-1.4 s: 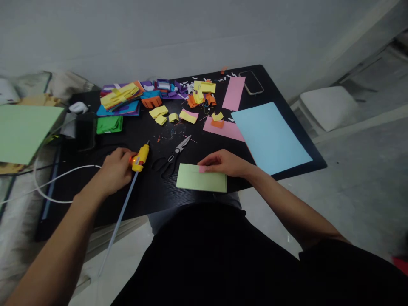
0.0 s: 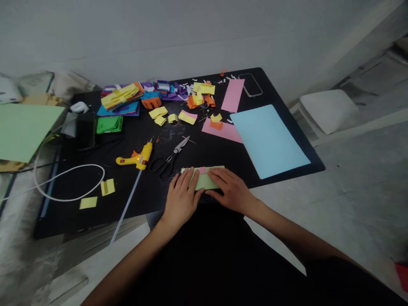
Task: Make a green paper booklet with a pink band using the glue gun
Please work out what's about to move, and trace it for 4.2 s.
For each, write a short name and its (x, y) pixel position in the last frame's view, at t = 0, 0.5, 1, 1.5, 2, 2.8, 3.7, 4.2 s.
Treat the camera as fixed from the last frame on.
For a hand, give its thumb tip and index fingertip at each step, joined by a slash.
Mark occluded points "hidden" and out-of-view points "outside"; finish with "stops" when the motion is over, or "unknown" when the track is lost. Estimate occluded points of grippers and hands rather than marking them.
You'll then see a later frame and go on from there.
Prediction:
left hand: (201, 188)/(200, 173) (202, 190)/(200, 172) (202, 190)/(200, 172) (201, 190)/(199, 170) (199, 190)/(199, 177) (198, 191)/(198, 178) (193, 190)/(198, 177) (190, 189)/(197, 179)

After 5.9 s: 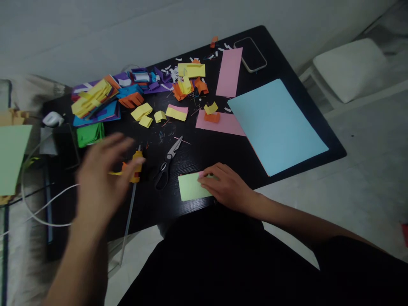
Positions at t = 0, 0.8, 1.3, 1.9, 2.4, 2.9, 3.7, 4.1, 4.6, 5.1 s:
green paper booklet with pink band: (200, 184) (208, 183) (189, 169) (191, 171) (193, 172) (198, 175) (198, 177) (197, 177) (195, 172) (192, 172)
left hand: (147, 165)/(142, 149) (205, 197)/(202, 172) (188, 177)/(184, 161) (185, 174)/(181, 166) (186, 176)/(185, 167) (187, 183)/(190, 176) (188, 186)/(190, 183) (187, 188)/(189, 183) (190, 180)/(187, 181) (189, 181)/(188, 184)
right hand: (206, 181)/(201, 182) (297, 97)/(305, 94) (212, 161)/(209, 156) (191, 180)/(186, 169) (190, 188)/(186, 171) (198, 176)/(197, 182) (198, 186)/(196, 183) (197, 186)/(196, 185) (197, 184)/(192, 181) (197, 184)/(187, 173)

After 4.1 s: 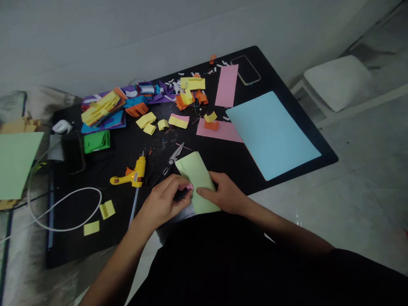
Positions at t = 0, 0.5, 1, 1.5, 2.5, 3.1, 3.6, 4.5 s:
left hand: (189, 192)/(190, 187) (192, 184)/(188, 186) (190, 185)/(189, 188) (191, 183)/(187, 179) (191, 184)/(187, 182) (194, 182)/(192, 180) (191, 182)/(195, 185) (189, 185)/(191, 189)
right hand: (198, 190)/(197, 189) (198, 188)/(193, 185) (198, 188)/(188, 177) (199, 186)/(190, 175) (200, 185)/(193, 177) (199, 185)/(200, 186) (195, 194)/(193, 163) (192, 198)/(193, 162)

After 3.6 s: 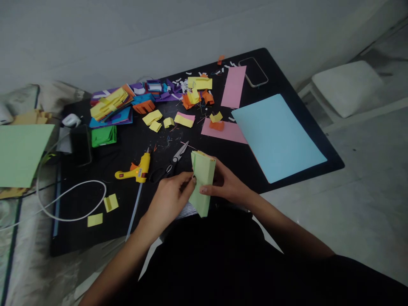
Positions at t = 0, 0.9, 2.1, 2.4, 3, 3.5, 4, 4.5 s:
green paper booklet with pink band: (203, 181) (202, 179) (213, 175) (209, 177) (203, 172) (201, 176) (204, 175) (201, 180)
left hand: (194, 179)/(199, 183) (193, 183)/(194, 187) (197, 178)/(196, 176) (196, 178)/(197, 177) (194, 179)/(193, 176) (202, 191)/(197, 177) (199, 195)/(202, 179) (205, 201)/(201, 172)
right hand: (199, 192)/(197, 161) (195, 195)/(198, 160) (202, 178)/(203, 170) (202, 176)/(209, 160) (202, 180)/(200, 180) (200, 185)/(201, 179) (201, 187)/(207, 182) (200, 191)/(212, 186)

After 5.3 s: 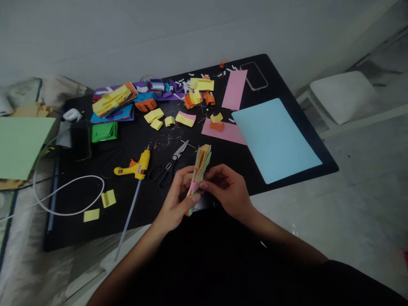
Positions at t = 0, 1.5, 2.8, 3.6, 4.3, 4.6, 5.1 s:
green paper booklet with pink band: (198, 176) (199, 176) (206, 174) stops
left hand: (200, 195)/(198, 170) (200, 192)/(201, 180) (197, 190)/(200, 177) (194, 185)/(196, 180) (194, 187)/(197, 181) (196, 189)/(199, 182) (195, 185)/(198, 178)
right hand: (198, 184)/(207, 180) (194, 189)/(201, 190) (204, 181)/(206, 186) (205, 184)/(200, 185) (200, 185)/(201, 185) (201, 185)/(205, 187) (203, 182)/(205, 186)

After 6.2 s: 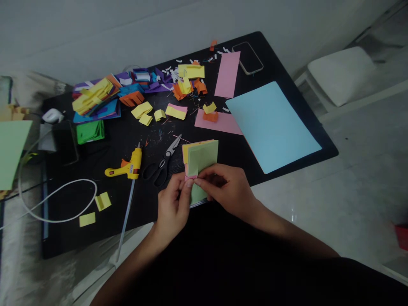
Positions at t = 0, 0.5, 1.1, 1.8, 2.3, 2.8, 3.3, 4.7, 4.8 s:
green paper booklet with pink band: (200, 168) (199, 168) (201, 171) (207, 176) (206, 179) (205, 179) (209, 175) (210, 172) (210, 171)
left hand: (192, 182)/(195, 180) (192, 183)/(195, 179) (190, 183)/(194, 177) (194, 180)/(188, 172) (196, 185)/(199, 178) (195, 183)/(197, 178) (195, 181)/(195, 179) (189, 178)/(187, 172) (184, 176)/(181, 168)
right hand: (194, 180)/(198, 182) (198, 179)/(202, 183) (203, 181)/(206, 186) (204, 154)/(194, 159) (192, 157)/(191, 160) (186, 159)/(191, 160) (196, 147)/(196, 167) (213, 140)/(197, 159) (211, 146)/(200, 158)

